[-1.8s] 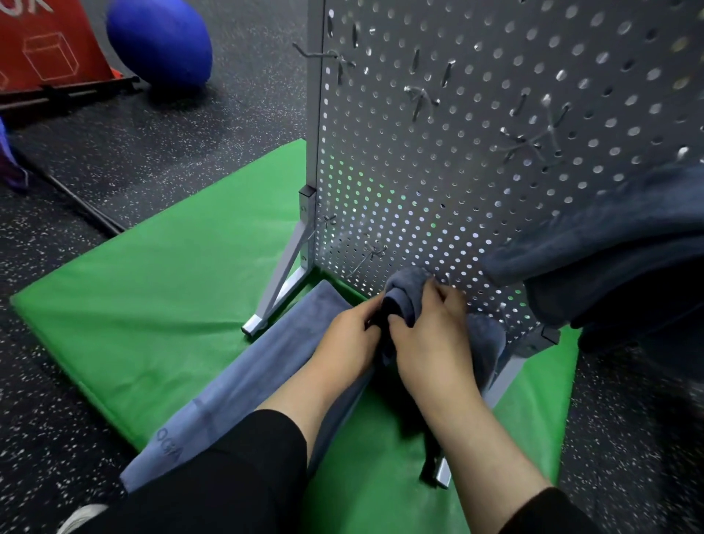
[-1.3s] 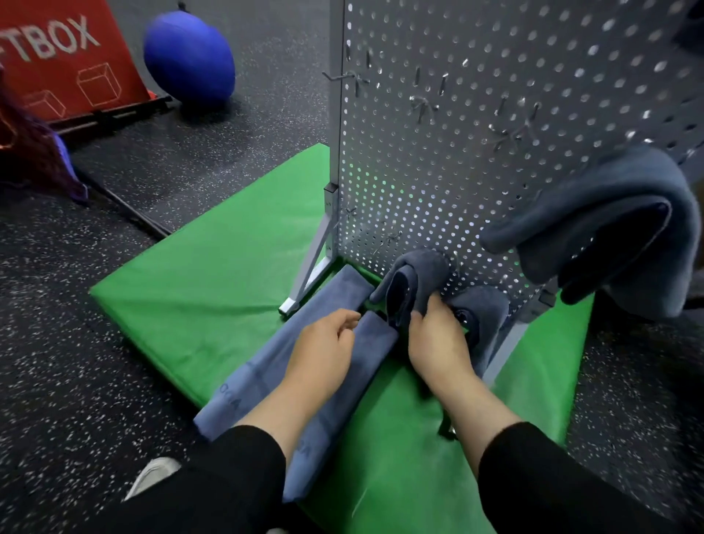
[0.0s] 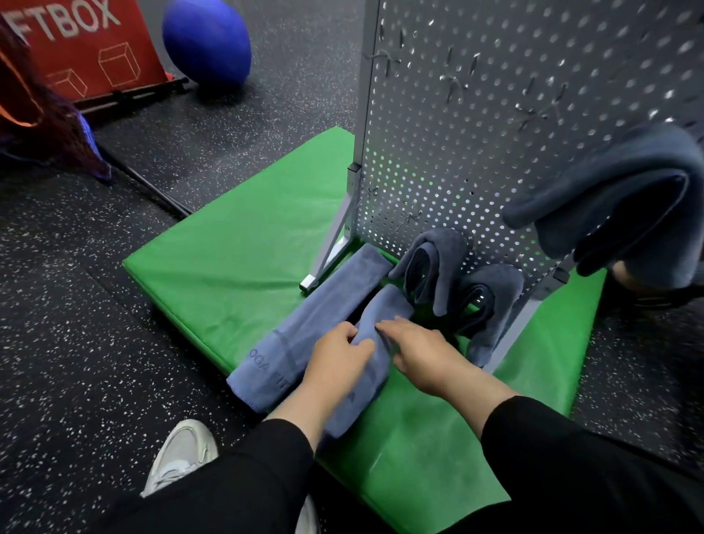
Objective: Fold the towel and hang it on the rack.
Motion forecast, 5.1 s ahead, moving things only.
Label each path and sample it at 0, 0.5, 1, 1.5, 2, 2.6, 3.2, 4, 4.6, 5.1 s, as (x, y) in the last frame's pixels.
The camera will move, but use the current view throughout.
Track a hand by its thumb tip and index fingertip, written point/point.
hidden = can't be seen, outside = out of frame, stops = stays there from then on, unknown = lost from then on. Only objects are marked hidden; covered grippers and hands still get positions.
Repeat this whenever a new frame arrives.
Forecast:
blue-grey towel: (372, 355) (386, 286) (464, 192) (489, 162) (569, 79) (544, 127) (520, 149) (587, 87) (530, 139) (520, 165)
left hand: (362, 342)/(354, 350) (382, 260)/(372, 259) (460, 218)/(420, 112) (431, 183)/(464, 128) (512, 112)/(558, 63) (487, 150)/(507, 108) (473, 161)/(489, 126) (532, 102)/(552, 58) (489, 185)/(514, 137) (434, 227)/(434, 184)
right hand: (397, 351)/(377, 319) (435, 289)/(415, 250) (480, 186)/(492, 177) (520, 197)/(512, 163) (597, 121)/(622, 49) (569, 173)/(589, 105) (543, 185)/(595, 109) (607, 121)/(619, 61) (514, 194)/(527, 151) (450, 258)/(472, 237)

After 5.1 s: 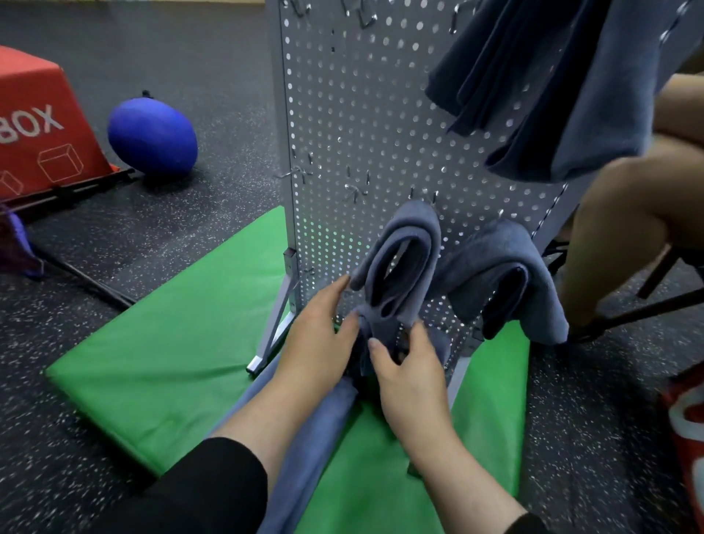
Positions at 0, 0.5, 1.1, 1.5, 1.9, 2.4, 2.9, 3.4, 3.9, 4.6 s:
blue-grey towel: hidden (303, 437) (303, 437) (315, 456) (299, 402) (345, 236) outside outside (476, 22) (443, 76)
left hand: (352, 313)/(349, 275) (293, 468)/(286, 473) (282, 466)/(281, 445) (310, 447)/(300, 448) (302, 368)/(317, 360) (343, 277)/(293, 153) (347, 55)/outside outside outside (425, 100)/(434, 33)
right hand: (369, 340)/(389, 317) (330, 443)/(319, 415) (328, 458)/(317, 427) (343, 437)/(321, 414) (344, 394)/(328, 351) (340, 220)/(379, 222) outside outside (508, 25)/outside (453, 56)/outside

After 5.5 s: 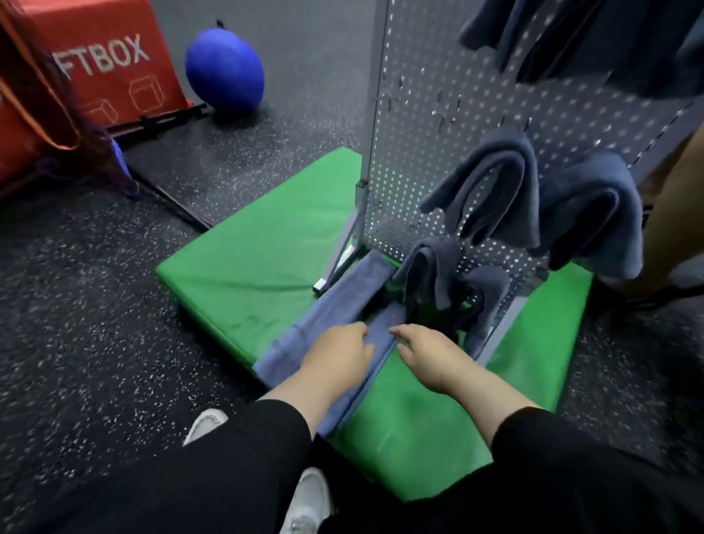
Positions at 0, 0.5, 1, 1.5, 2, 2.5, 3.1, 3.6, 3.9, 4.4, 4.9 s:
blue-grey towel: (374, 350) (374, 350) (368, 349) (389, 362) (406, 267) (480, 37) hidden hidden hidden hidden hidden
left hand: (369, 342)/(364, 337) (353, 382)/(349, 372) (356, 365)/(340, 370) (391, 343)/(384, 340) (392, 237)/(372, 209) (419, 185)/(413, 63) unknown
right hand: (399, 344)/(391, 328) (386, 369)/(373, 349) (387, 363)/(375, 348) (416, 358)/(397, 316) (433, 266)/(433, 246) (494, 86)/(525, 59) unknown

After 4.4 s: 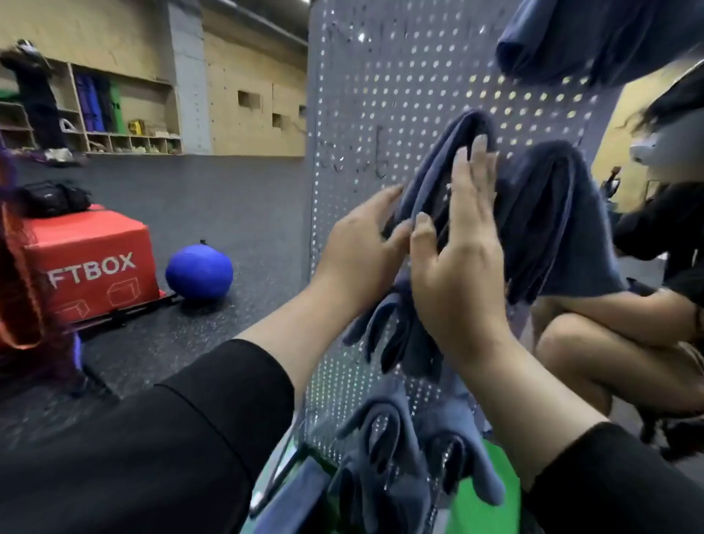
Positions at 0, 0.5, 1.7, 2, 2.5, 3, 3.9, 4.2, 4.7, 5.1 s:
blue-grey towel: (295, 498) (295, 498) outside (226, 532) (258, 496) (278, 475) (314, 452) (316, 454) (308, 478) (308, 478)
left hand: (409, 220)/(403, 191) outside (259, 524)/(261, 516) (259, 508)/(265, 500) (286, 519)/(281, 452) (271, 488)/(282, 455) (310, 463)/(313, 437) (317, 471)/(326, 452) outside outside
right hand: (430, 222)/(468, 156) outside (291, 529)/(287, 497) (290, 518)/(286, 491) (306, 492)/(298, 471) (316, 489)/(314, 462) (335, 469)/(340, 437) (318, 472)/(340, 437) outside/(273, 520) outside

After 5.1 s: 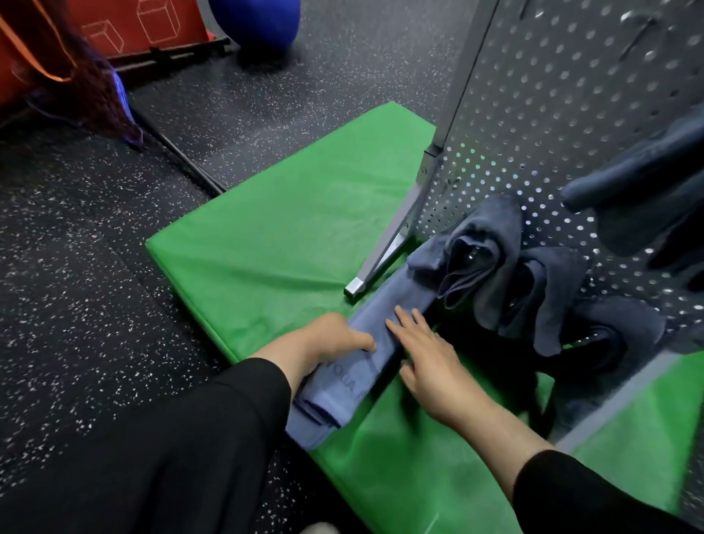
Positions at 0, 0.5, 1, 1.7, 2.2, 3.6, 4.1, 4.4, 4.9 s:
blue-grey towel: (368, 347) (334, 382) (347, 376) (387, 386) (408, 351) (636, 18) outside outside outside
left hand: (377, 348)/(353, 342) (320, 394)/(330, 373) (331, 372)/(328, 345) (369, 364)/(381, 343) (396, 326)/(377, 323) (525, 90)/outside outside outside outside
right hand: (406, 363)/(389, 315) (371, 357)/(369, 311) (371, 383)/(380, 356) (397, 391)/(408, 372) (422, 343)/(422, 339) (631, 69)/(602, 48) (701, 67)/outside outside outside

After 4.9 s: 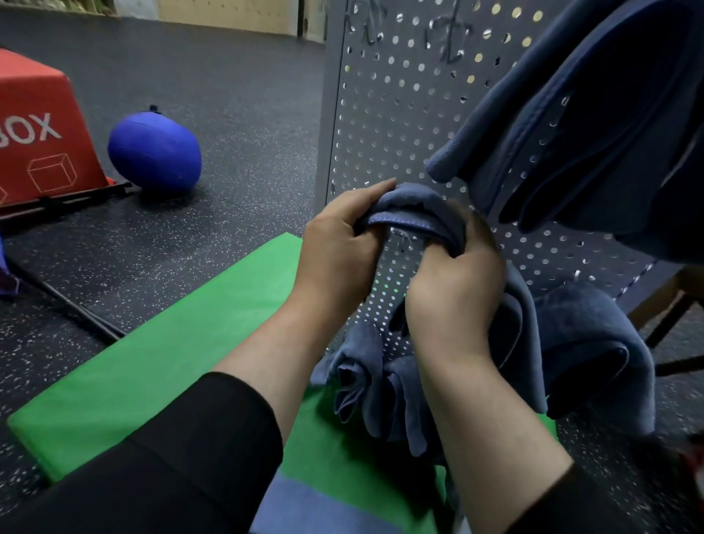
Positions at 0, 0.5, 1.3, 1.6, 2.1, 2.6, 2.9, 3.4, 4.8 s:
blue-grey towel: (414, 215) (383, 266) (375, 271) stops
blue-grey towel: (319, 512) (319, 512) (319, 512) (288, 521) (263, 484) (284, 413) (349, 307) outside (423, 80)
left hand: (382, 226)/(392, 185) (363, 298)/(374, 259) (251, 498)/(266, 483) (266, 510)/(278, 463) (280, 463)/(284, 458) (278, 354)/(268, 348) (355, 367)/(318, 223) outside (306, 270)/(307, 251)
right hand: (438, 245)/(441, 200) (371, 307)/(419, 257) (308, 524)/(306, 494) outside/(315, 501) (322, 467)/(303, 411) (339, 402)/(323, 372) (346, 293)/(392, 320) outside (370, 351)/(363, 290)

